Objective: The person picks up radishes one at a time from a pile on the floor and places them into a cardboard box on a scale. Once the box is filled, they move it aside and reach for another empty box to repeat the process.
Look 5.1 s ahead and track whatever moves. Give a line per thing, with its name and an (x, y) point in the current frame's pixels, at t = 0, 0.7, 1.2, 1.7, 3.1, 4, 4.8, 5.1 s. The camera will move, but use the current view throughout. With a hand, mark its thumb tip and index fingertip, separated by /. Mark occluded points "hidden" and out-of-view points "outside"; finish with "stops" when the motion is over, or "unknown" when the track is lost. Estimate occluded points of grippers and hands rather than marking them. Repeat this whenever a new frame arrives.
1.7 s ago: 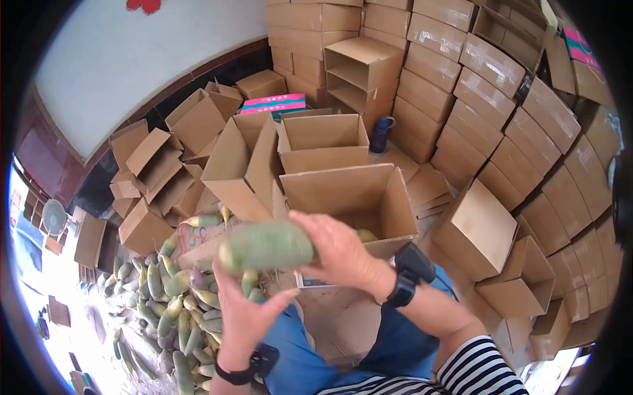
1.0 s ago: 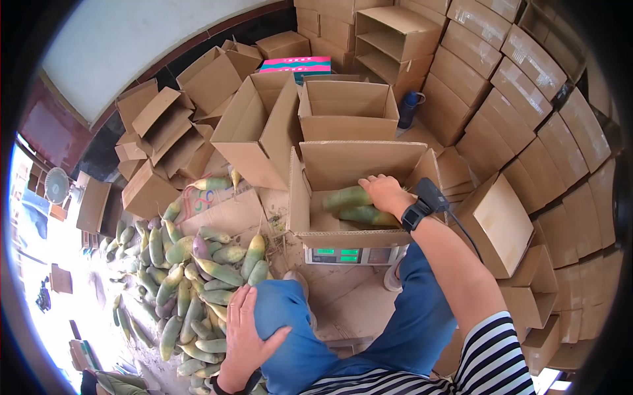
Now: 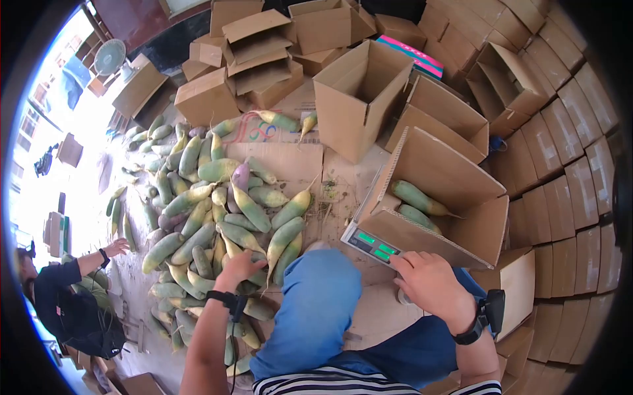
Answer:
green radish with pale tapered root: (233, 249) (242, 240) (235, 236) (453, 176) hidden (418, 230) hidden hidden
thick pale green radish: hidden hidden hidden hidden (222, 241) (217, 228) (453, 203) (438, 212)
left hand: (264, 264)/(250, 251) (246, 251)/(236, 250) (225, 245)/(201, 219) (375, 291)/(377, 246) (271, 256)/(262, 243) (217, 230)/(223, 235) (373, 282)/(356, 218) (340, 303)/(342, 261)
right hand: (398, 285)/(394, 263) (390, 288)/(388, 272) (390, 275)/(386, 249) (454, 205)/(470, 166) (437, 260)/(439, 241) (433, 253)/(436, 234) (446, 224)/(462, 182) (435, 232)/(441, 202)

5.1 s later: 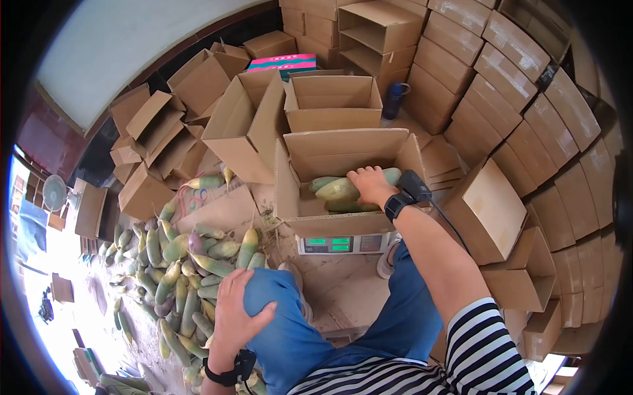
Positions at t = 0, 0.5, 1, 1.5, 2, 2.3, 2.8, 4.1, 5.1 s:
long slender green radish: hidden hidden (221, 323) (221, 323) (231, 332) (192, 284) (372, 130) hidden (348, 212)
stout green radish: hidden hidden hidden hidden hidden hidden hidden (224, 348) (204, 326)
left hand: (271, 307)/(250, 274) (271, 305)/(251, 275) (261, 322)/(252, 320) (225, 342)/(214, 335) (230, 332)/(238, 335) (203, 313)/(206, 307) (291, 296)/(267, 262) (168, 305)/(149, 297) (245, 334)/(228, 323)
right hand: (361, 204)/(351, 177) (323, 190)/(317, 178) (314, 261)/(303, 252) (319, 254)/(316, 252) (317, 262)/(316, 257) (301, 261)/(299, 247) (367, 131)/(344, 137) (314, 216)/(306, 207) (329, 186)/(321, 174)

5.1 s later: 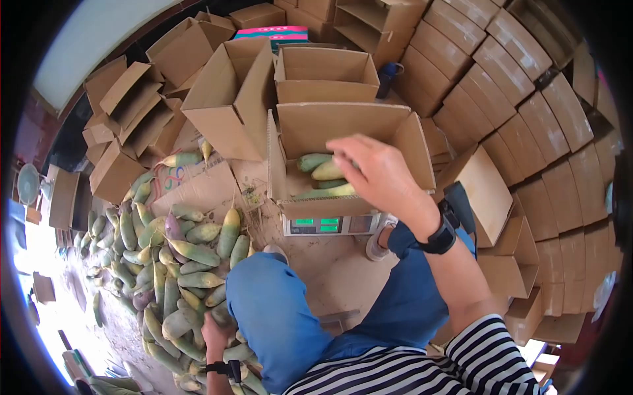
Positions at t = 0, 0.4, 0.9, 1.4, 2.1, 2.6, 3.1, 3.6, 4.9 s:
stout green radish: (188, 321) (180, 276) (333, 162) (296, 185) stops
long green radish with yellow tip: hidden hidden hidden hidden hidden hidden (241, 349) (237, 351) (345, 143)
left hand: (233, 327)/(214, 315) (218, 300)/(129, 256) (280, 290)/(252, 260) (274, 289)/(250, 263) (282, 287)/(257, 262) (233, 275)/(240, 264) (218, 338)/(211, 330) (248, 351)/(245, 342) (289, 290)/(266, 256)
right hand: (344, 160)/(335, 146) (288, 246)/(273, 176) (351, 171)/(343, 138) (351, 164)/(349, 147) (366, 190)/(363, 175) (354, 203)/(347, 184) (338, 210)/(329, 191) (335, 211)/(326, 194) (362, 162)/(354, 123)

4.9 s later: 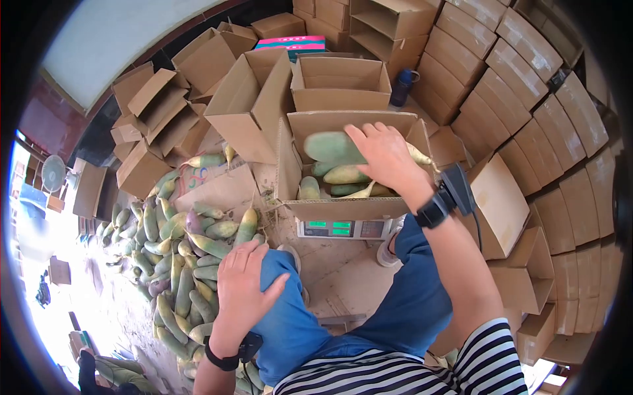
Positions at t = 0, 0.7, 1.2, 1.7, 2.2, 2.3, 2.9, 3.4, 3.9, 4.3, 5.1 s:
long green radish with yellow tip: (351, 148) (323, 161) (332, 157) stops
plump green radish: hidden hidden hidden (252, 327) (259, 309) (247, 300) (261, 191) (323, 167) (320, 174) stops
left hand: (282, 279)/(263, 245) (268, 274)/(252, 254) (270, 325)/(266, 319) (263, 328)/(261, 323) (266, 320)/(252, 304) (260, 309)/(244, 295) (276, 249)/(240, 201) (283, 284)/(259, 251) (276, 283)/(252, 252) (271, 284)/(247, 256) (238, 295)/(239, 276)
right hand: (361, 166)/(351, 129) (348, 162)/(345, 151) (308, 201)/(299, 186) (310, 208)/(300, 195) (312, 203)/(305, 189) (315, 187)/(312, 174) (287, 222)/(277, 155) (338, 177)/(335, 148) (349, 170)/(349, 150) (345, 202)/(346, 187) (329, 200)/(320, 182)

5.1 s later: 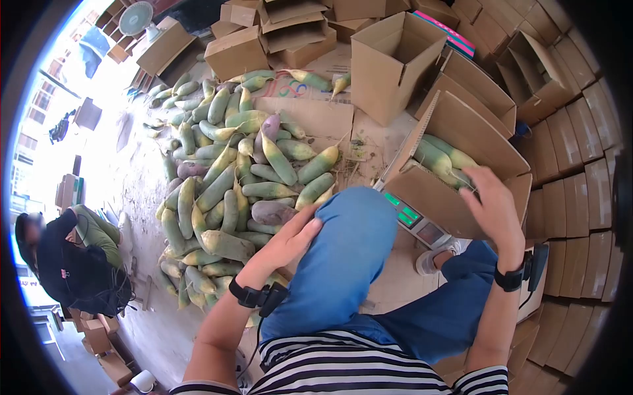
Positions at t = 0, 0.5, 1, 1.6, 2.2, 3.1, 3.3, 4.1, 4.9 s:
green and yellow radish with long root: (278, 160) (278, 160) (278, 160) (271, 160) (362, 162) (488, 170) (491, 169) (467, 153) (300, 161)
left hand: (324, 228)/(326, 208) (261, 275)/(251, 266) (276, 202)/(269, 195) (292, 171)/(277, 178) (360, 195)/(352, 160) (212, 287)/(198, 273) (243, 279)/(234, 266) (288, 234)/(275, 202) (290, 178)/(273, 166)
right hand: (467, 192)/(469, 171) (442, 194)/(440, 173) (436, 192)/(435, 168) (452, 207)/(452, 180) (425, 188)/(437, 142) (487, 170)/(507, 164) (485, 168)/(501, 161) (444, 140)/(451, 102) (337, 236)/(335, 208)

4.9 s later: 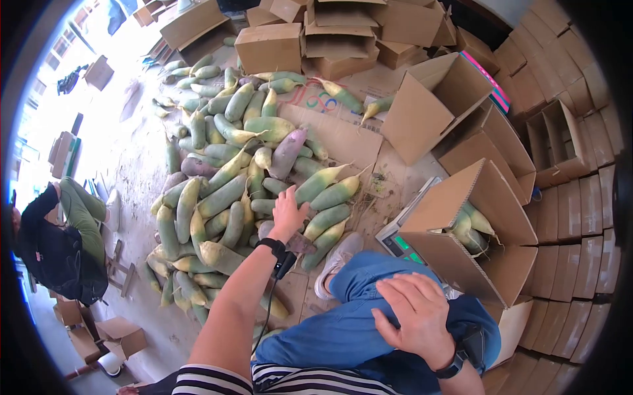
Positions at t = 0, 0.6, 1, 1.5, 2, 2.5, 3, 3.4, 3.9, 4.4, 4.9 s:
fat dusty green radish: (223, 258) (226, 264) (231, 280) (236, 268) (244, 264) (244, 264) hidden hidden hidden hidden hidden
curved dusty green radish: (232, 225) (232, 225) (232, 225) (232, 225) (237, 220) (284, 223) (423, 275) (484, 217) (476, 247) stops
left hand: (309, 206)/(292, 190) (223, 275)/(218, 248) (235, 298)/(215, 282) (242, 280)/(231, 273) (242, 240)/(227, 230) (282, 243)/(283, 230) (444, 286)/(430, 265) (408, 319)/(430, 282) (408, 315)/(432, 281) (410, 315)/(433, 284) (408, 314)/(427, 284)
right hand: (378, 310)/(383, 285) (366, 310)/(367, 288) (367, 311)/(367, 290) (362, 311)/(360, 288) (364, 306)/(362, 284) (368, 307)/(367, 289) (444, 294)/(451, 269) (497, 248)/(510, 230) (533, 254)/(539, 240) (479, 344)/(490, 336) (485, 343)/(492, 338)

